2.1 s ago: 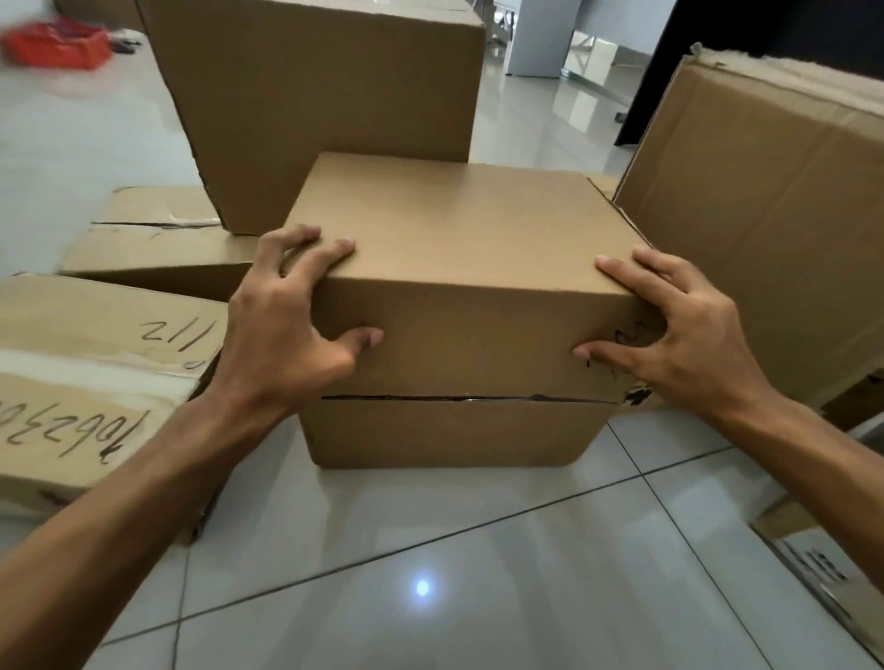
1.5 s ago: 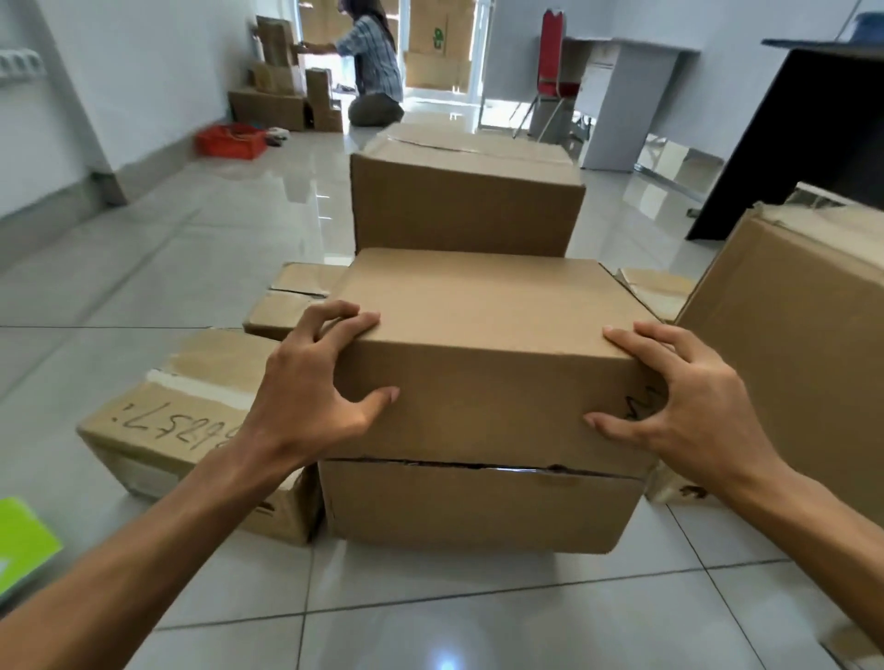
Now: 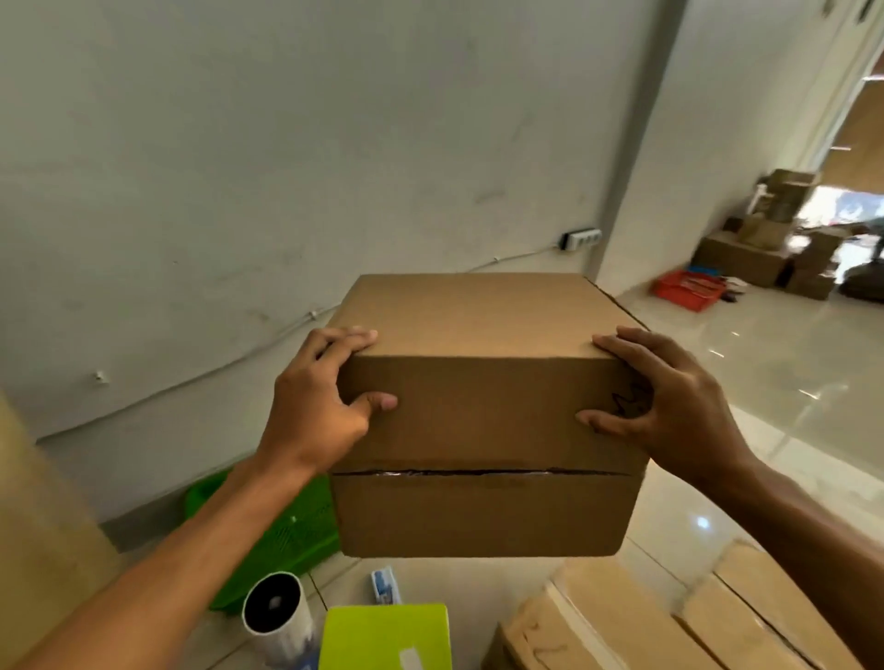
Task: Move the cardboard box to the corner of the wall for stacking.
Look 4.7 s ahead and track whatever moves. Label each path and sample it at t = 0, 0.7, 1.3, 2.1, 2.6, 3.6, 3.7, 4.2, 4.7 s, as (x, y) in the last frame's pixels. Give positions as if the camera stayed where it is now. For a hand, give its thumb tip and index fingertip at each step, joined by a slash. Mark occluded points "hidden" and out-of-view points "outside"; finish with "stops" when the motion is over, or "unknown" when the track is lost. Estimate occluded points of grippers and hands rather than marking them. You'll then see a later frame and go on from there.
large plain cardboard box with corner scribble: (490, 414) (488, 459) (458, 448) (451, 415) stops
large cardboard box with printed side symbols: outside outside outside outside outside outside outside outside (714, 374)
left hand: (394, 398)/(372, 331) (413, 370)/(388, 352) (409, 345)/(382, 325) (476, 406)/(455, 375) (576, 484)/(556, 411) outside outside outside (653, 374)/(616, 303)
right hand: (588, 416)/(601, 338) (506, 350)/(496, 311) (527, 372)/(524, 338) (545, 412)/(558, 368) (652, 537)/(691, 461) outside outside outside (788, 437)/(818, 385)

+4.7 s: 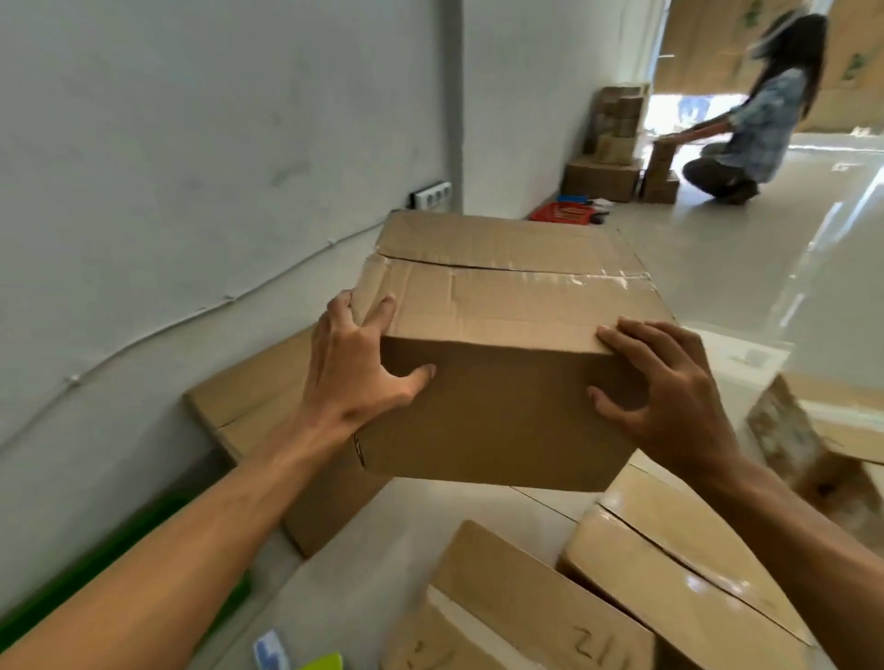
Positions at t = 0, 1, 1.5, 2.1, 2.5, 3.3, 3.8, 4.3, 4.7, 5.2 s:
large cardboard box with printed side symbols: (504, 348) (274, 336) (259, 343) stops
large creased cardboard box: hidden hidden hidden hidden hidden hidden hidden outside (679, 258) (567, 163)
left hand: (437, 368)/(386, 290) (224, 366)/(152, 325) (390, 452)/(369, 356) outside unknown
right hand: (590, 396)/(608, 332) (345, 372)/(352, 319) (466, 458)/(499, 367) outside unknown

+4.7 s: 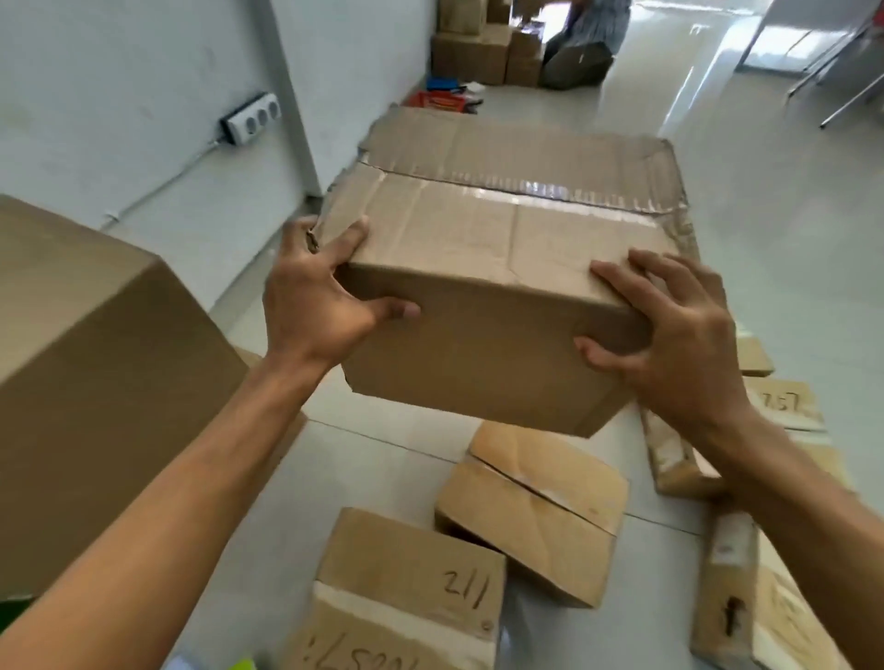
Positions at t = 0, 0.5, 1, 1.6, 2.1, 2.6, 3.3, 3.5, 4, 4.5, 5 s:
large creased cardboard box: (504, 269) (384, 176) (322, 237) (266, 268) (286, 253) stops
small cardboard box marked 211: (401, 601) (401, 601) (401, 601) (401, 601) (401, 601) (401, 601) (401, 601) (401, 601) (362, 622) (370, 653) (358, 540)
left hand: (423, 307)/(366, 218) (266, 194)/(192, 112) (279, 259)/(227, 228) (280, 295)/(234, 284) (279, 323)/(264, 328) (317, 333)/(279, 323) (250, 496)/(211, 460) (271, 565)/(238, 529) outside/(271, 606) outside/(262, 658) (296, 637)/(247, 567)
right hand: (583, 341)/(607, 261) (461, 204)/(467, 116) (388, 227)/(375, 189) (339, 239)/(320, 216) (331, 274)/(321, 262) (352, 305)/(339, 264) (334, 442)/(324, 382) (361, 549)/(348, 464) (389, 660)/(380, 571) outside/(402, 669) outside/(386, 589)

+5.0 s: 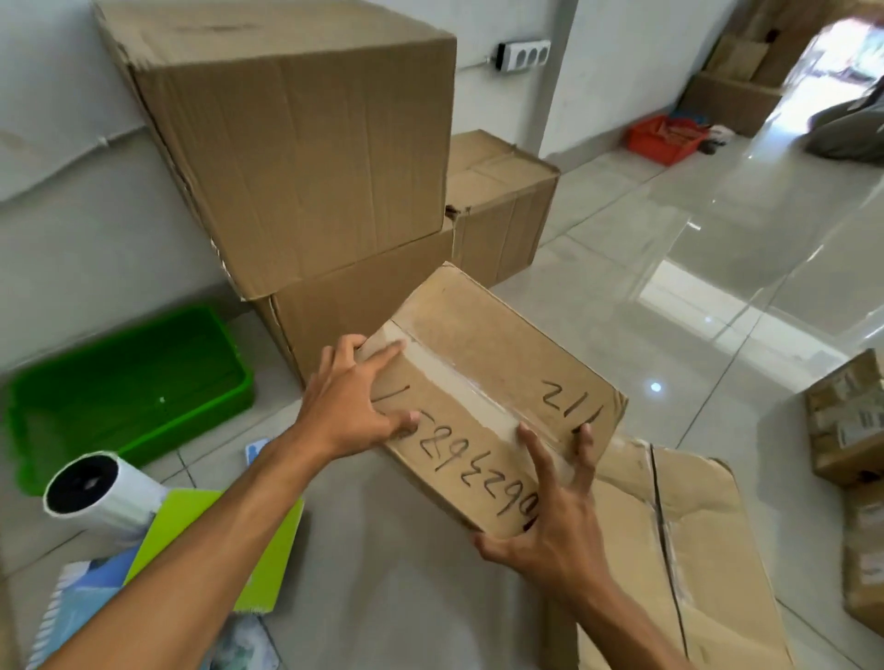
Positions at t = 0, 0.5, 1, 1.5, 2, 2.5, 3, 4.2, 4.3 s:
small cardboard box marked 211: (486, 401) (547, 312) (608, 142) outside (250, 21) outside stops
small plain cardboard box with dark seam: (670, 560) (670, 560) (670, 560) (670, 560) (670, 560) (670, 560) (670, 560) (650, 559) (636, 555)
left hand: (420, 414)/(400, 337) (529, 350)/(521, 239) outside outside outside outside (489, 30)/outside (570, 503)/(599, 428) (559, 523)/(578, 432)
right hand: (472, 554)/(520, 431) (668, 411)/(673, 294) outside outside outside outside (625, 11)/outside outside/(747, 579) outside/(749, 579)

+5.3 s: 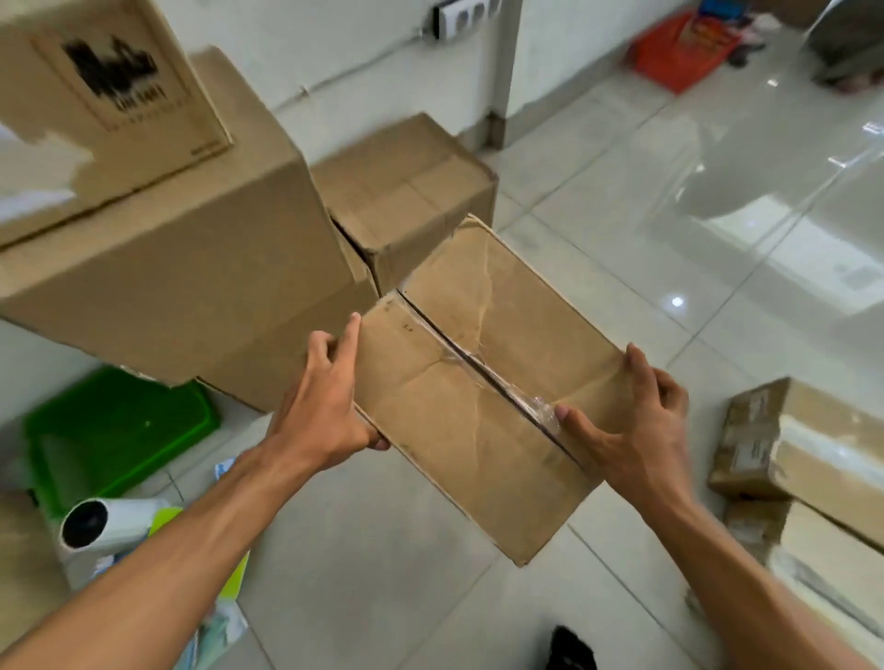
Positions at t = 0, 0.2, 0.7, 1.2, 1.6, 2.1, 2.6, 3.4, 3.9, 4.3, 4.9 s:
small plain cardboard box with dark seam: (486, 387) (492, 340) (502, 203) (441, 148) (377, 157) (354, 170) stops
small torn cardboard box marked 857: (812, 569) (812, 569) (812, 569) (812, 569) (812, 569) (812, 569) (812, 569) (812, 569) (812, 569) (871, 617) (874, 613)
left hand: (397, 449)/(352, 309) (414, 400)/(356, 264) (471, 257)/(360, 181) (424, 157)/(332, 123) (396, 143)/(312, 144) (380, 165)/(313, 142) (407, 137)/(375, 81) (686, 295)/(698, 241) (871, 541)/(877, 486) (833, 628)/(842, 563) (843, 641)/(812, 532)
right hand: (562, 405)/(630, 342) (578, 337)/(639, 282) (549, 160)/(599, 79) (462, 105)/(471, 45) (397, 88)/(388, 51) (420, 132)/(405, 93) (434, 120)/(453, 67) (761, 312)/(815, 269) outside outside outside

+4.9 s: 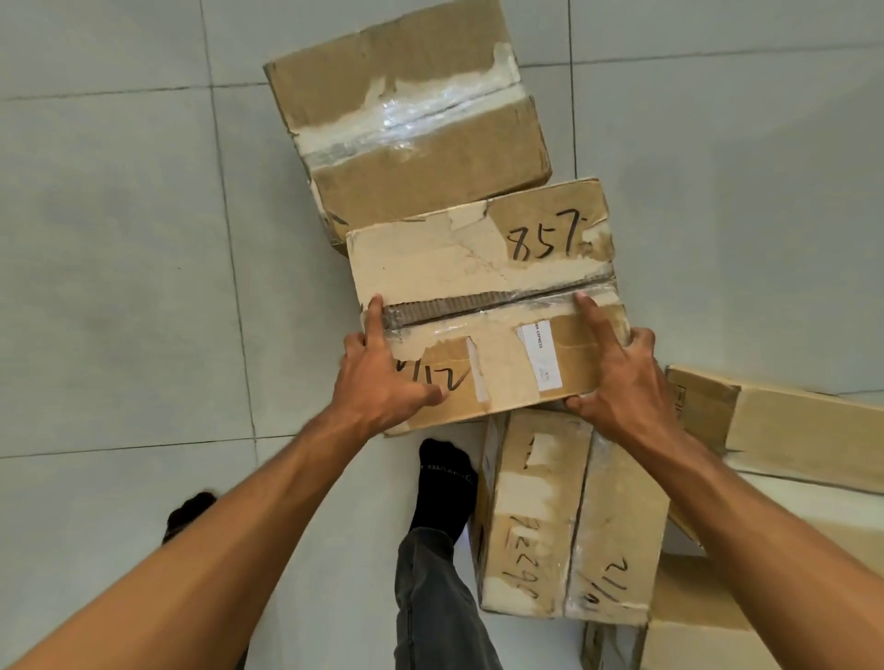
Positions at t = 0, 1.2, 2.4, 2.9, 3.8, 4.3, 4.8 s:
small cardboard box with white torn stripe: (407, 122) (407, 122) (407, 122) (407, 122) (413, 142) (235, 96) outside

